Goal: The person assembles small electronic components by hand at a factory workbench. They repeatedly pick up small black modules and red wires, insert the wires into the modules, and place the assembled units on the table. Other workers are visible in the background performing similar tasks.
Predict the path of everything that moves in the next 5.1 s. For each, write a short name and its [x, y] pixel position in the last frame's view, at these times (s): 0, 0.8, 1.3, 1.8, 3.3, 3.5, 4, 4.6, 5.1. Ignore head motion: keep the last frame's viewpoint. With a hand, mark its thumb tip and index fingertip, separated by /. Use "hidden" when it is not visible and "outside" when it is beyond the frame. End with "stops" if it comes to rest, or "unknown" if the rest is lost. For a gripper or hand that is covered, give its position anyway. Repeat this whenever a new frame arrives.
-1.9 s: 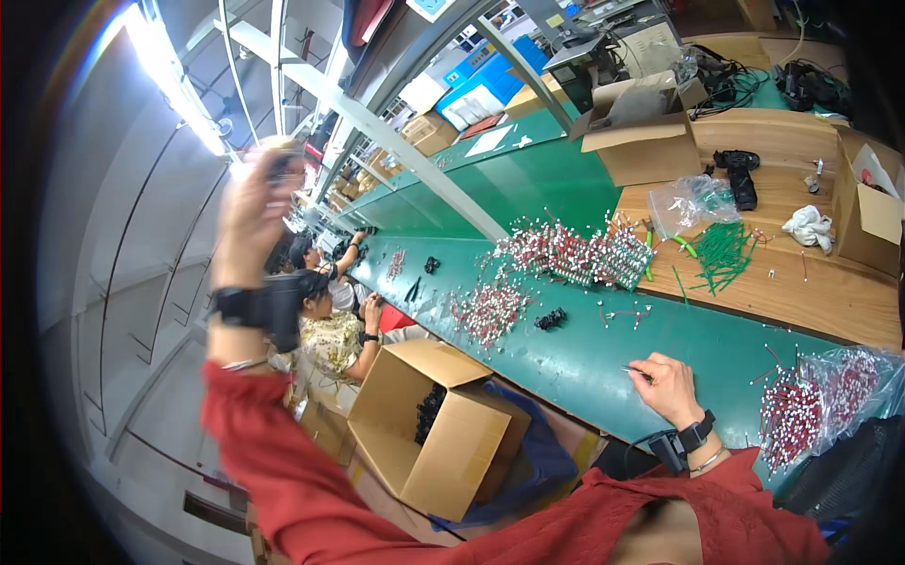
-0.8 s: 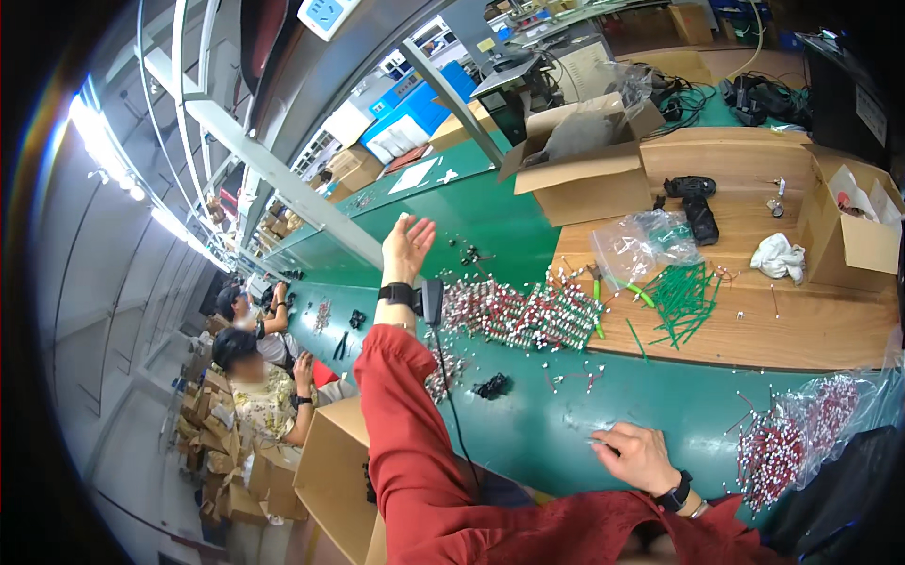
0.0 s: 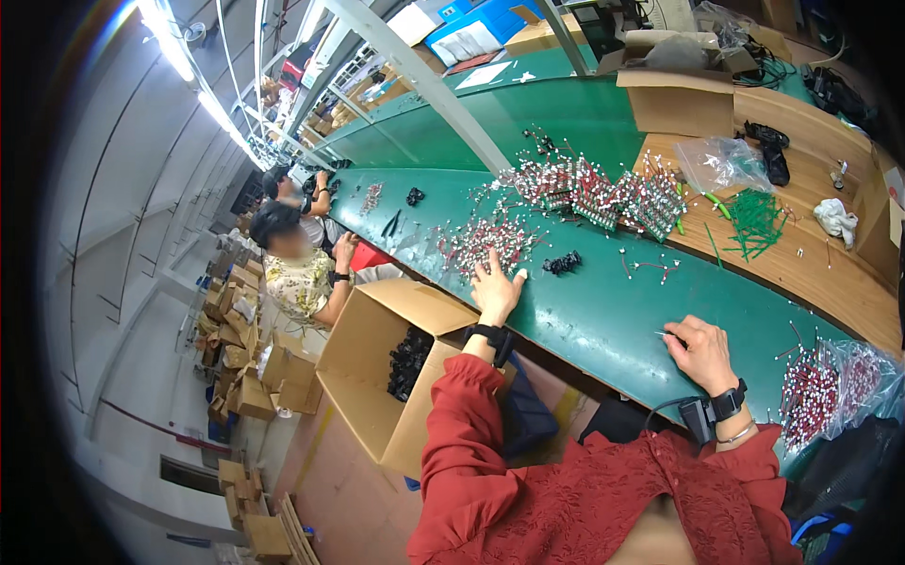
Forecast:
metal tweezers: [667, 335] [668, 339] [665, 339] [663, 339] [589, 338] [611, 325] [602, 306] [579, 288] [580, 315]
black plastic module: [573, 258] [573, 258] [573, 258] [573, 258] [573, 258] [578, 262] [570, 271] [582, 283] [570, 300]
left hand: [523, 277]/[489, 249] [485, 227]/[482, 224] [472, 226]/[473, 230] [464, 228]/[469, 232] [563, 260]/[562, 233] [574, 276]/[571, 251] [560, 287]/[563, 264] [578, 305]/[580, 270] [557, 304]/[559, 281]
right hand: [668, 339]/[669, 332] [670, 343]/[669, 336] [667, 345]/[669, 340] [664, 346]/[665, 340] [595, 347]/[590, 322] [613, 334]/[617, 315] [612, 312]/[610, 287] [577, 296]/[587, 283] [576, 319]/[586, 310]

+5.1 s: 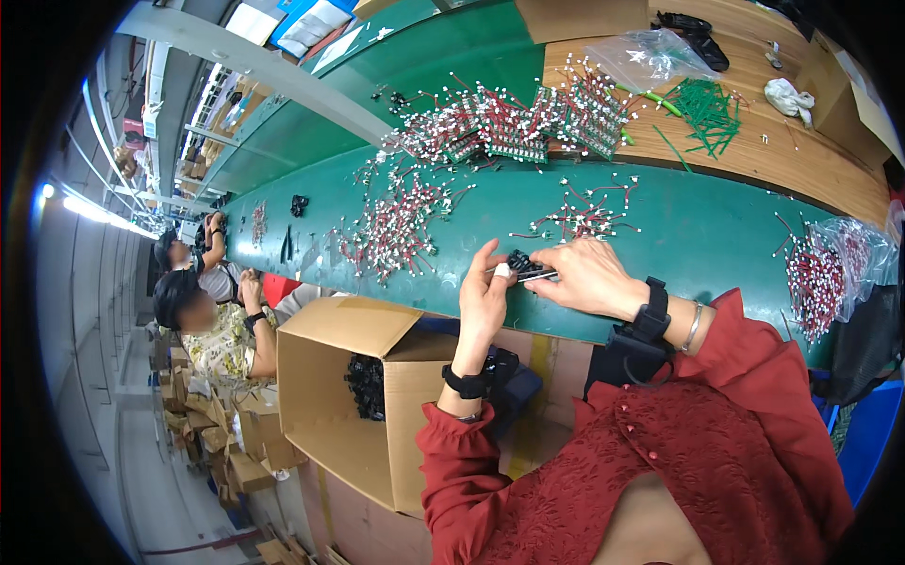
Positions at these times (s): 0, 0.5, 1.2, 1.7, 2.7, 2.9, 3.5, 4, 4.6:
metal tweezers: [539, 275] [560, 259] [560, 277] [616, 261] [624, 270] [627, 265] [646, 247] [633, 253] [650, 257]
black plastic module: hidden [530, 282] [513, 269] stops
black plastic module: [520, 261] [548, 267] [565, 274] [565, 284] [603, 275] hidden hidden hidden [607, 282]
left hand: [503, 269]/[495, 241] [532, 290]/[525, 253] [519, 290]/[515, 249] [573, 290]/[561, 259] [593, 261]/[593, 255] [600, 269]/[600, 260] [592, 259]/[593, 250] [603, 259]/[606, 250] [591, 281]/[601, 248]
right hand: [536, 282]/[543, 265] [564, 274]/[556, 243] [570, 288]/[563, 255] [615, 269]/[614, 255] [620, 274]/[620, 259] [623, 272]/[621, 257] [630, 253]/[624, 224] [615, 271]/[614, 271] [633, 254]/[629, 255]

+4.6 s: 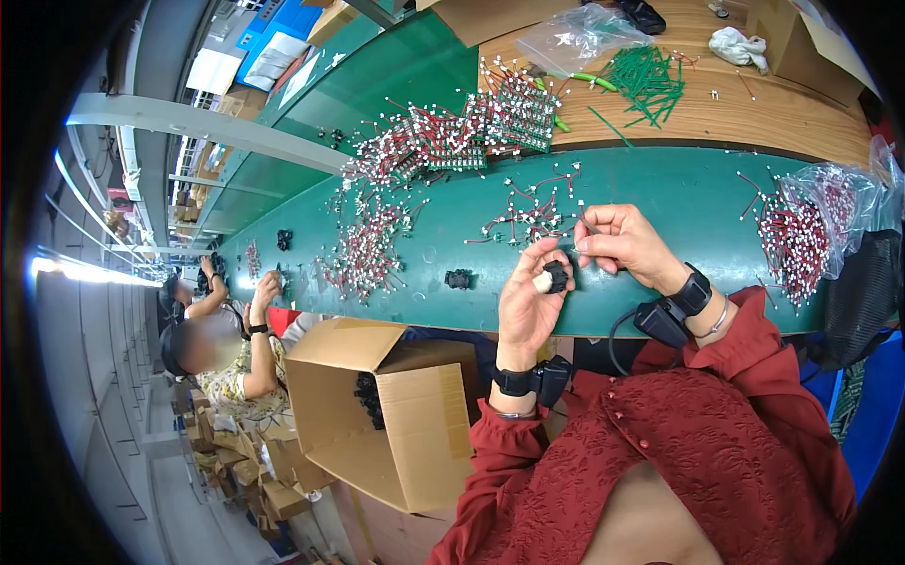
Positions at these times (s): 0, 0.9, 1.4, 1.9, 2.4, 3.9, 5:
metal tweezers: [600, 243] [592, 241] [592, 251] [591, 258] [591, 233] [588, 255] [556, 265]
small circuit board with red wires: [577, 246] [566, 256] [563, 264] [561, 265] [569, 255] [561, 258] [548, 269]
left hand: [542, 277]/[551, 241] [538, 275]/[555, 247] [542, 281]/[560, 252] [545, 276]/[559, 251] [543, 258]/[560, 249] [551, 268]/[549, 249] [537, 275]/[537, 260]
right hand: [581, 243]/[578, 244] [572, 255]/[569, 248] [568, 267]/[565, 256] [569, 266]/[579, 265] [573, 245]/[573, 253] [563, 263]/[564, 253] [579, 269]/[564, 255]

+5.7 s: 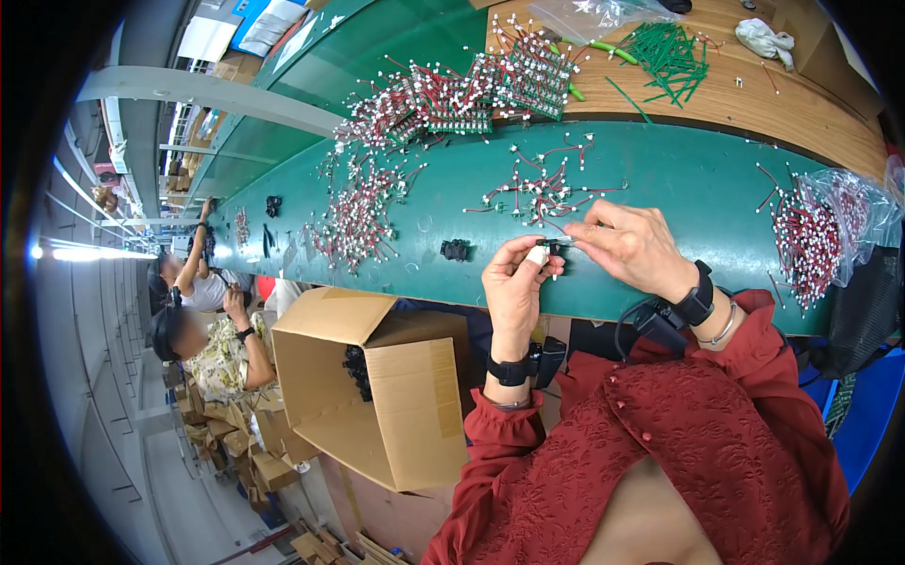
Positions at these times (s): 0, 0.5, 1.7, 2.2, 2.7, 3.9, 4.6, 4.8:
metal tweezers: [563, 242] [566, 245] [567, 246] [569, 244] [575, 251] [575, 270] [561, 235] [560, 232]
black plastic module: [554, 249] [559, 252] [552, 248] [554, 247] [556, 257] [562, 276] [515, 245] [517, 242]
black plastic module: hidden hidden hidden hidden hidden hidden [486, 265] [472, 277]
small circuit board with red wires: [550, 244] [555, 248] [549, 244] [551, 244] [553, 254] [559, 274] [518, 245] [517, 242]
left hand: [538, 252]/[536, 237] [543, 256]/[542, 241] [533, 251]/[533, 228] [547, 259]/[539, 230] [546, 268]/[544, 246] [552, 285]/[553, 263] [508, 256]/[497, 222] [490, 256]/[477, 230]
right hand: [586, 246]/[575, 231] [587, 248]/[574, 235] [587, 250]/[577, 237] [584, 253]/[577, 240] [587, 260]/[579, 250] [593, 270]/[583, 268] [570, 243]/[572, 227] [576, 237]/[577, 223]

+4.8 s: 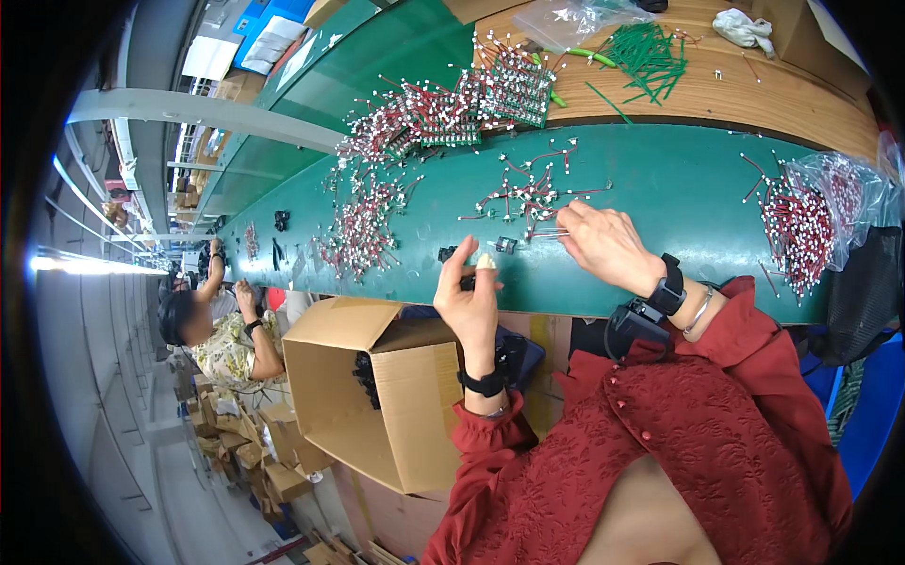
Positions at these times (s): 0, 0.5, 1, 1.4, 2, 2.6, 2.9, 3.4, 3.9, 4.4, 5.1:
metal tweezers: [552, 234] [568, 235] [592, 219] [599, 249] [597, 243] [606, 228] [601, 248] [604, 228] [608, 208] [614, 200] [603, 241]
black plastic module: [468, 281] [502, 280] [535, 285] [540, 283] [548, 284] [548, 271] [540, 275] [556, 257] [554, 240] [551, 238] [547, 257]
small circuit board with red wires: hidden [532, 252] [543, 258] [547, 256] [555, 252] [559, 253] [556, 277] [556, 255] [551, 236] [560, 225] [551, 252]
left hand: [485, 260]/[471, 236] [518, 256]/[512, 232] [522, 258]/[532, 244] [528, 253]/[537, 243] [535, 251]/[553, 254] [530, 279]/[541, 252] [523, 265]/[537, 253] [514, 265]/[540, 248] [516, 272]/[534, 234] [558, 256]/[542, 224] [552, 271]/[540, 241]
right hand: [567, 239]/[567, 226] [572, 248]/[574, 235] [562, 229]/[549, 219] [559, 265]/[548, 249] [568, 250]/[563, 242] [569, 251]/[566, 246] [569, 275]/[564, 267] [567, 251]/[559, 246] [565, 231]/[555, 225] [576, 217]/[564, 215] [566, 253]/[560, 246]

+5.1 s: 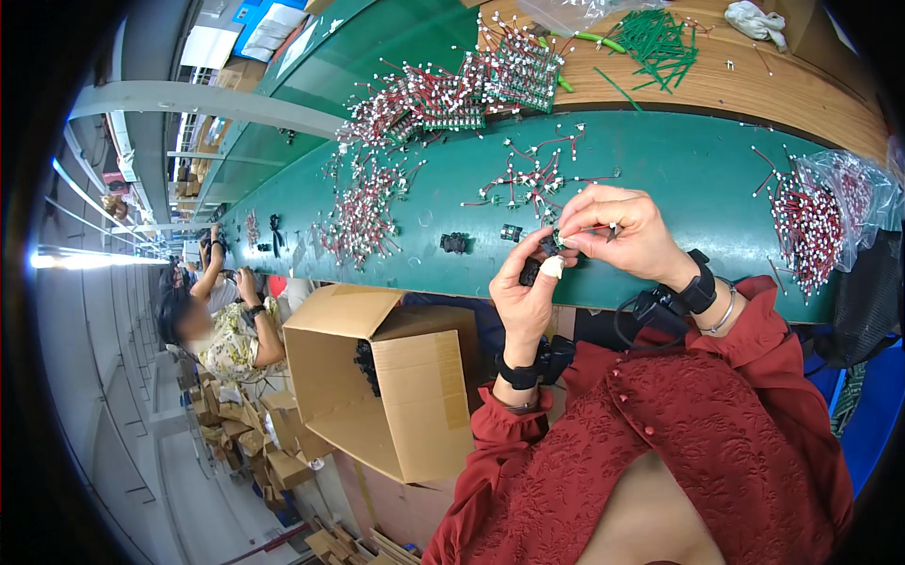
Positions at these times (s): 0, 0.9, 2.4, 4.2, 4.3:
metal tweezers: [611, 230] [603, 251] [566, 245] [570, 270] [570, 263]
black plastic module: [553, 246] [546, 247] [552, 253] [547, 268] [549, 262]
small circuit board with red wires: [557, 240] [550, 243] [549, 252] stops
left hand: [557, 260]/[545, 229] [543, 252]/[540, 227] [539, 261]/[539, 244] [536, 270]/[540, 259] [536, 268]/[538, 252]
right hand: [573, 241]/[566, 235] [572, 254]/[568, 239] [580, 252]/[560, 238] [560, 263]/[547, 265] [561, 259]/[547, 260]

